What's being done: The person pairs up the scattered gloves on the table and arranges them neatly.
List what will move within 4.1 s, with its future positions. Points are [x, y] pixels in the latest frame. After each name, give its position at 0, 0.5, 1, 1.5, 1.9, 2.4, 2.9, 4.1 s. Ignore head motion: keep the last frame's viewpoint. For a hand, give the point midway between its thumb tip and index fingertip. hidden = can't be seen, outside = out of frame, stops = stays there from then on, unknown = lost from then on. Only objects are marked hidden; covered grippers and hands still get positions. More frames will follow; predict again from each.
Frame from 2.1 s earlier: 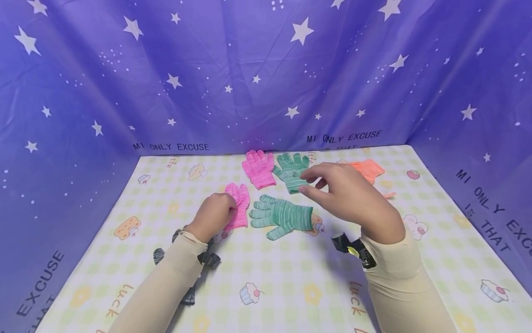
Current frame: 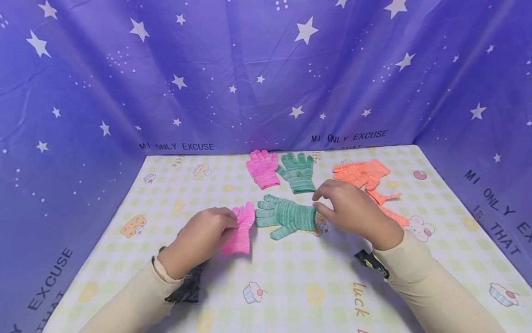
pink knit glove: [239, 229] [240, 246] [241, 253] [241, 254] [241, 254] [236, 254] stops
green knit glove: [287, 216] [287, 216] [285, 215] [286, 214] [290, 211] [296, 208] [295, 208] [285, 208]
left hand: [241, 230] [242, 247] [243, 257] [245, 261] [243, 264] [244, 267] [244, 266] [234, 214]
right hand: [322, 204] [319, 209] [313, 221] [316, 221] [322, 221] [327, 217] [327, 217] [291, 190]

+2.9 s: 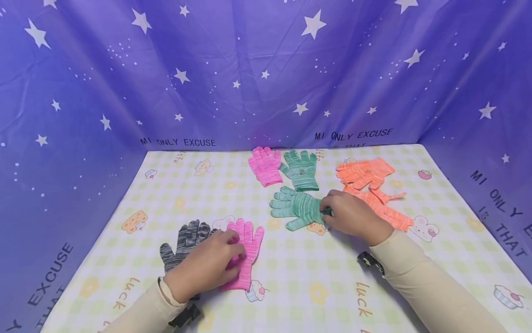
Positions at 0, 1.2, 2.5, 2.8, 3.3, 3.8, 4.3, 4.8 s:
left hand: [247, 264] [237, 212] [230, 204] [229, 204] [230, 205] [230, 205] stops
right hand: [330, 216] [294, 189] [276, 171] [274, 170] [276, 174] [277, 171] [276, 165] [279, 164]

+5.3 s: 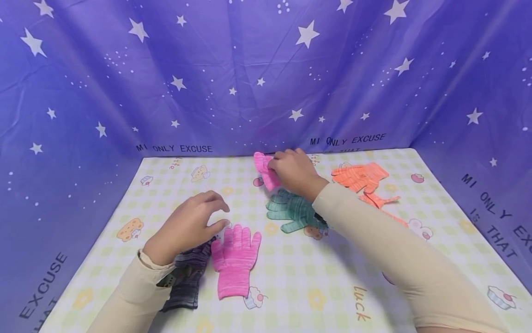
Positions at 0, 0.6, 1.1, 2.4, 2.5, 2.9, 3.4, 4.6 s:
pink knit glove: [266, 171] [269, 186] [276, 201] [277, 239] [278, 243] [280, 251] [282, 256] [281, 259]
left hand: [234, 219] [244, 231] [246, 240] [250, 257] [250, 257] [250, 257] stops
right hand: [279, 171] [284, 184] [289, 202] [291, 240] [291, 244] [290, 258] [288, 270] [286, 271]

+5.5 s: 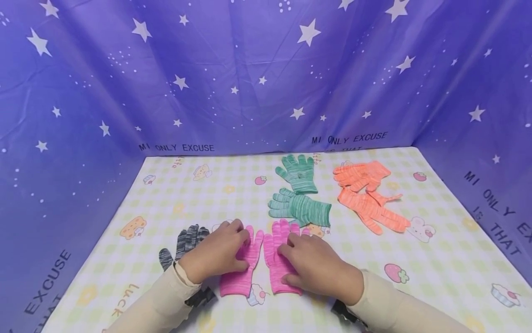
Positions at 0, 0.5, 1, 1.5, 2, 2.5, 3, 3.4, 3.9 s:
pink knit glove: [283, 257] [283, 257] [284, 256] [283, 256] [284, 257] [283, 252] [277, 246] [264, 243] [245, 245]
left hand: [253, 257] [252, 255] [231, 230] [225, 223] [227, 209] [230, 212] [232, 214] stops
right hand: [289, 269] [290, 267] [291, 265] [292, 263] [292, 263] [293, 255] [287, 246] [272, 241] [254, 245]

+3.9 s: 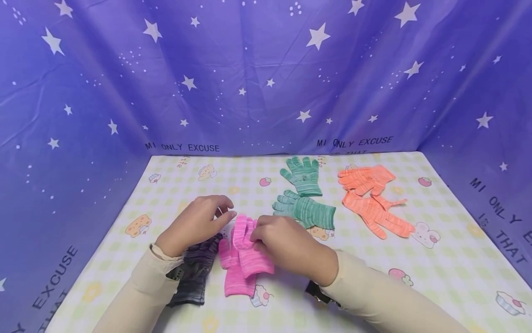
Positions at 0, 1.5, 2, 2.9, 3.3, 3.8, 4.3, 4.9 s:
pink knit glove: [251, 246] [240, 257] [238, 257] [241, 256] [241, 257] [246, 257] [265, 260] [265, 260]
left hand: [240, 213] [232, 235] [230, 238] [233, 240] [232, 239] [240, 235] [255, 223] [280, 207]
right hand: [260, 246] [248, 261] [250, 268] [253, 269] [254, 268] [259, 262] [272, 245] [291, 220]

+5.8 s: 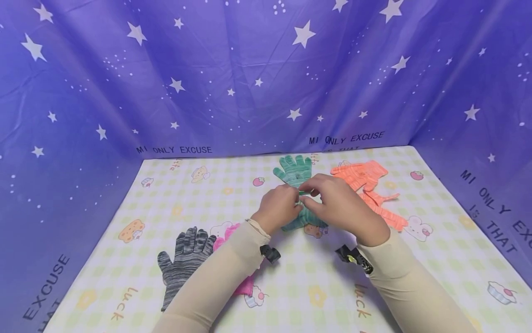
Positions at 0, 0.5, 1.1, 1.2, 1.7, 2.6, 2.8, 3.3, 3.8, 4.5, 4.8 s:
green knit glove: [302, 213] [304, 211] [305, 212] [305, 212] [308, 215] [308, 219] [310, 223] [313, 235] [312, 248] [304, 259] [302, 262]
left hand: [304, 207] [305, 209] [304, 210] [304, 211] [304, 209] [301, 208] [301, 211] [306, 221] [305, 233] [298, 249] [299, 254]
right hand: [307, 196] [312, 192] [315, 190] [316, 190] [319, 188] [334, 185] [339, 189] [350, 195] [357, 196] [357, 199] [355, 200]

